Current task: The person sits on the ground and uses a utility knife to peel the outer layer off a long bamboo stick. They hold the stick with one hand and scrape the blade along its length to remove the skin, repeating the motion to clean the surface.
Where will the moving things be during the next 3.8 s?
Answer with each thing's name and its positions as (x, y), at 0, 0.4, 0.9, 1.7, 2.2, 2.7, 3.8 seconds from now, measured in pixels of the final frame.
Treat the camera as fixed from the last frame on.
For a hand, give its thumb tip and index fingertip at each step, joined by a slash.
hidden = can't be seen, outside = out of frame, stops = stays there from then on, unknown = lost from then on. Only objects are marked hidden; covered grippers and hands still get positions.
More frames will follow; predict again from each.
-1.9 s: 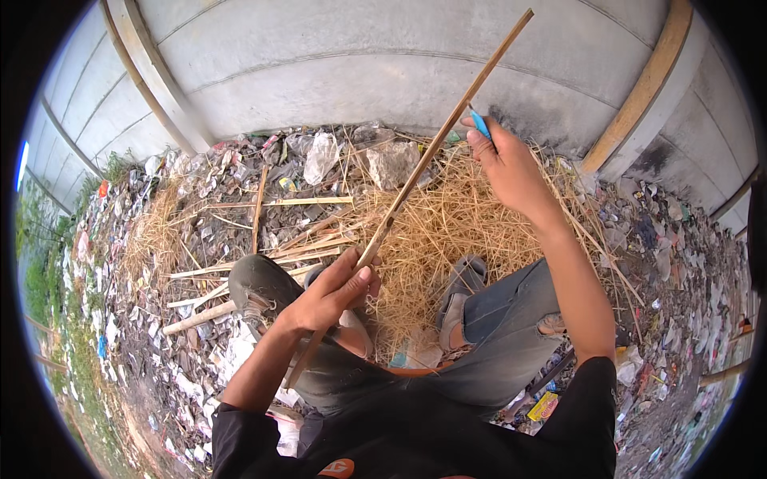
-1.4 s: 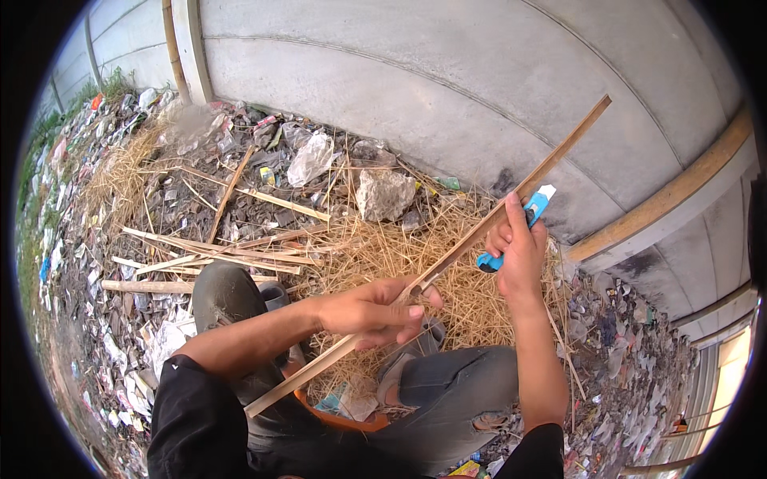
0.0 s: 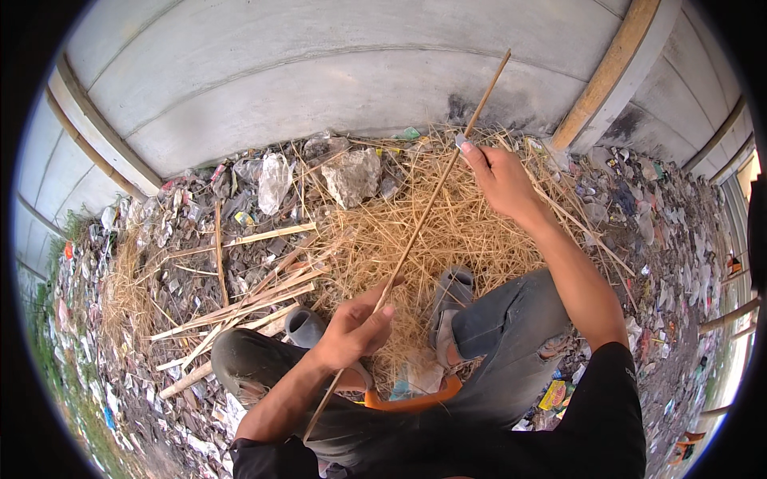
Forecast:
long bamboo strip: (411, 242) (404, 232) (402, 222) (405, 232) (390, 226) (387, 227) (399, 232)
blue utility knife: (472, 152) (438, 193) (453, 149) (455, 164) (429, 163) (411, 209) (432, 176)
left hand: (392, 307)/(402, 282) (384, 306)/(394, 280) (378, 301)/(389, 274) (379, 306)/(394, 281) (372, 298)/(385, 270) (373, 293)/(384, 263) (381, 297)/(393, 274)
right hand: (464, 148)/(479, 179) (430, 182)/(458, 214) (437, 145)/(461, 192) (437, 159)/(462, 204) (411, 173)/(438, 216) (396, 205)/(420, 236) (416, 185)/(435, 210)

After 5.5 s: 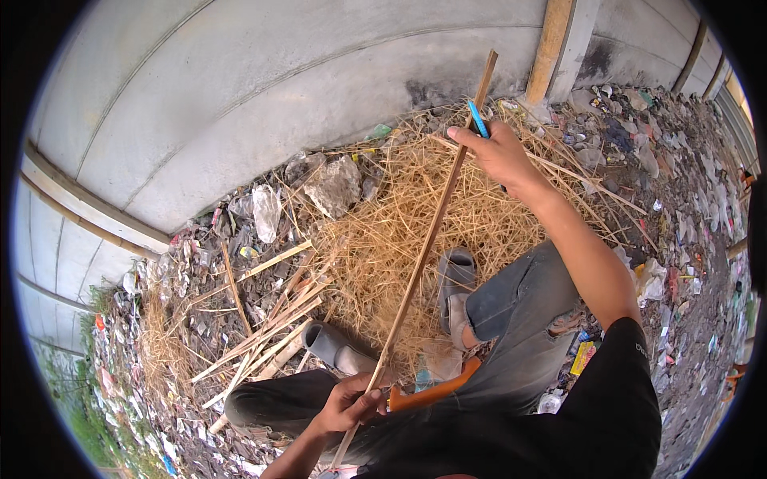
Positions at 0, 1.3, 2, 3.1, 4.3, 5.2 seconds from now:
long bamboo strip: (418, 269) (350, 252) (342, 228) (354, 227) (378, 255) (371, 235)
blue utility knife: (479, 122) (377, 169) (373, 272) (377, 247) (403, 209) (389, 285)
left hand: (376, 393)/(391, 380) (345, 304)/(370, 290) (341, 294)/(357, 306) (343, 308)/(357, 324) (364, 329)/(379, 352) (376, 292)/(379, 269)
right hand: (456, 125)/(469, 151) (355, 187)/(376, 197) (356, 286)/(398, 276) (361, 267)/(405, 264) (378, 230)/(392, 230) (374, 298)/(412, 292)

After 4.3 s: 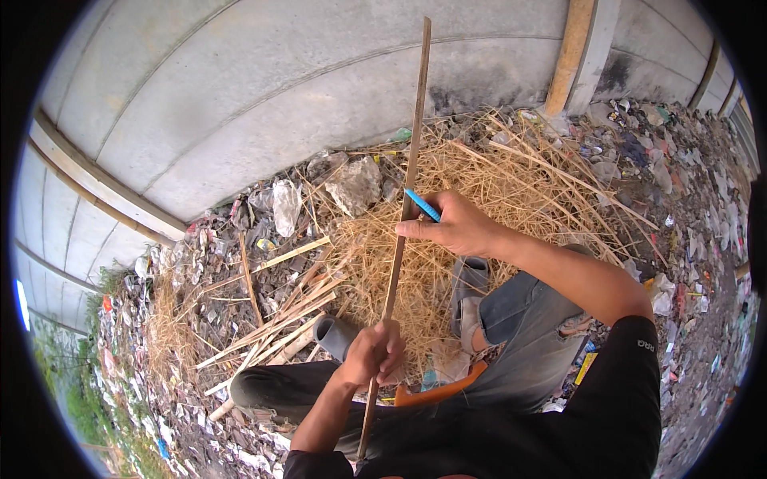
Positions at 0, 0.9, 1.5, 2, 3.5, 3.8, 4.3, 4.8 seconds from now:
long bamboo strip: (399, 249) (394, 231) (399, 258) (384, 239) (385, 242) (387, 255) (378, 258) (431, 298)
blue utility knife: (425, 207) (409, 277) (431, 179) (403, 255) (402, 272) (425, 202) (409, 212) (537, 117)
left hand: (380, 320)/(393, 344) (395, 285)/(399, 264) (396, 309)/(400, 290) (379, 309)/(379, 282) (381, 297)/(378, 275) (381, 302)/(375, 281) (371, 311)/(375, 288) (373, 391)/(380, 369)
right hand: (401, 225)/(414, 226) (395, 288)/(429, 286) (408, 196)/(446, 217) (391, 257)/(431, 258) (389, 286)/(422, 282) (405, 215)/(444, 225) (393, 226)/(429, 232) (527, 100)/(537, 138)

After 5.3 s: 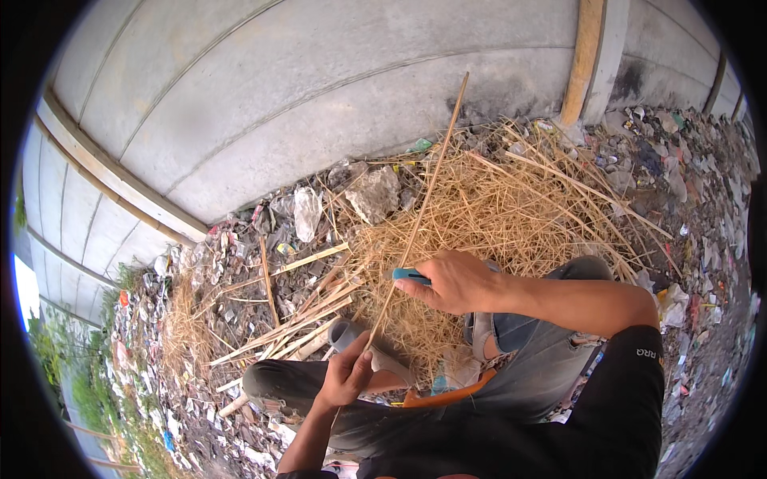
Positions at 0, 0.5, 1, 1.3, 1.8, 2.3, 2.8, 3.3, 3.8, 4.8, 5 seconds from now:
long bamboo strip: (399, 269) (385, 278) (391, 301) (386, 321) (391, 297) (366, 297) (375, 295) (385, 314) (377, 300) (363, 339) (364, 330)
blue utility knife: (415, 277) (409, 276) (473, 144) (553, 119) (462, 156) (526, 138) (501, 127) (443, 188) (400, 290) (491, 140) (443, 188)
left hand: (369, 355)/(373, 332) (365, 361)/(364, 338) (354, 400)/(358, 378) (349, 422)/(355, 402) (355, 402)/(354, 381) (339, 400)/(328, 378) (344, 402)/(336, 381) (374, 363)/(378, 343) (381, 310)/(375, 294) (364, 366)/(356, 350) (365, 355)/(356, 338)
right hand: (401, 281)/(439, 285) (398, 287)/(431, 282) (467, 140)/(493, 169) (543, 102)/(548, 137) (436, 167)/(454, 188) (507, 114)/(514, 130) (477, 129)/(495, 153) (414, 191)/(422, 209) (390, 299)/(423, 294) (477, 130)/(503, 167) (429, 193)/(464, 218)

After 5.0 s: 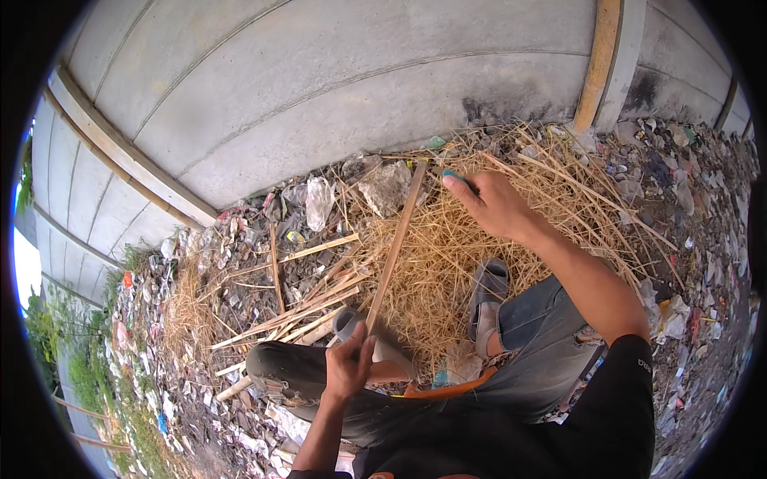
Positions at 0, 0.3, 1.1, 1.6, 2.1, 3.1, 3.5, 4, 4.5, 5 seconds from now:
long bamboo strip: (373, 316) (376, 315) (381, 312) (376, 323) (371, 326) (405, 269) (405, 280) (409, 283) (406, 273) (407, 277)
blue utility knife: (460, 180) (414, 263) (401, 302) (411, 256) (441, 192) (476, 147) (486, 145) (490, 139) (491, 144) (484, 149)
left hand: (372, 340)/(364, 323) (378, 334)/(370, 317) (377, 326)/(387, 332) (378, 338)/(377, 335) (368, 351)/(368, 347) (353, 379)/(352, 363) (352, 381)/(352, 366) (356, 382)/(358, 365) stops
right hand: (447, 183)/(478, 211) (406, 267)/(442, 270) (391, 300)/(432, 298) (404, 258)/(440, 272) (426, 194)/(447, 222) (474, 151)/(478, 164) (480, 146)/(494, 169) (486, 137)/(499, 168) (486, 142)/(503, 173) (475, 149)/(493, 178)

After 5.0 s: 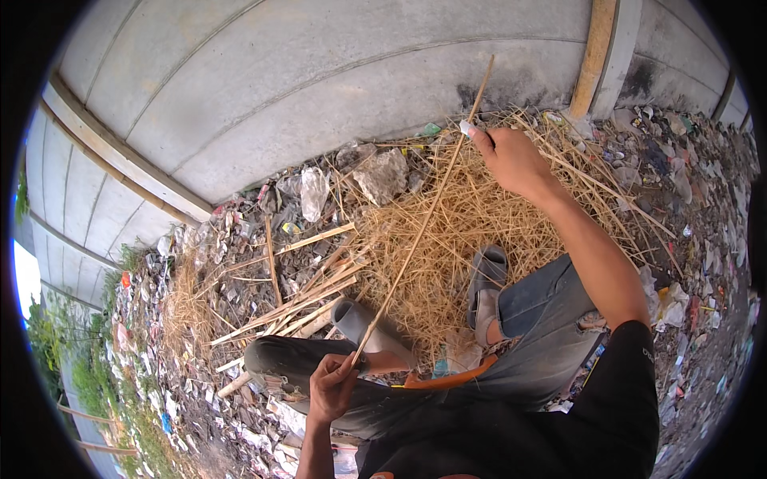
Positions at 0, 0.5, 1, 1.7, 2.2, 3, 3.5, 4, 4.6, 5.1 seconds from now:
long bamboo strip: (404, 266) (394, 259) (397, 256) (394, 242) stops
blue utility knife: (478, 134) (419, 216) (431, 162) (408, 242) (409, 240) (431, 267) (431, 270) (412, 256) (412, 268) (408, 268)
left hand: (354, 373)/(359, 357) (361, 362)/(364, 346) (369, 353)/(372, 337) (379, 333)/(379, 314) (380, 329)/(382, 315) (383, 331)/(385, 319) (384, 330)/(386, 320) (383, 323)/(386, 315) stops
right hand: (469, 134)/(489, 164) (419, 202)/(445, 222) (417, 177)/(443, 202) (397, 237)/(431, 261) (397, 241)/(435, 263) (401, 247)/(435, 274) (401, 248)/(436, 273) (397, 252)/(431, 273) (399, 253)/(426, 277) (397, 258)/(424, 279)

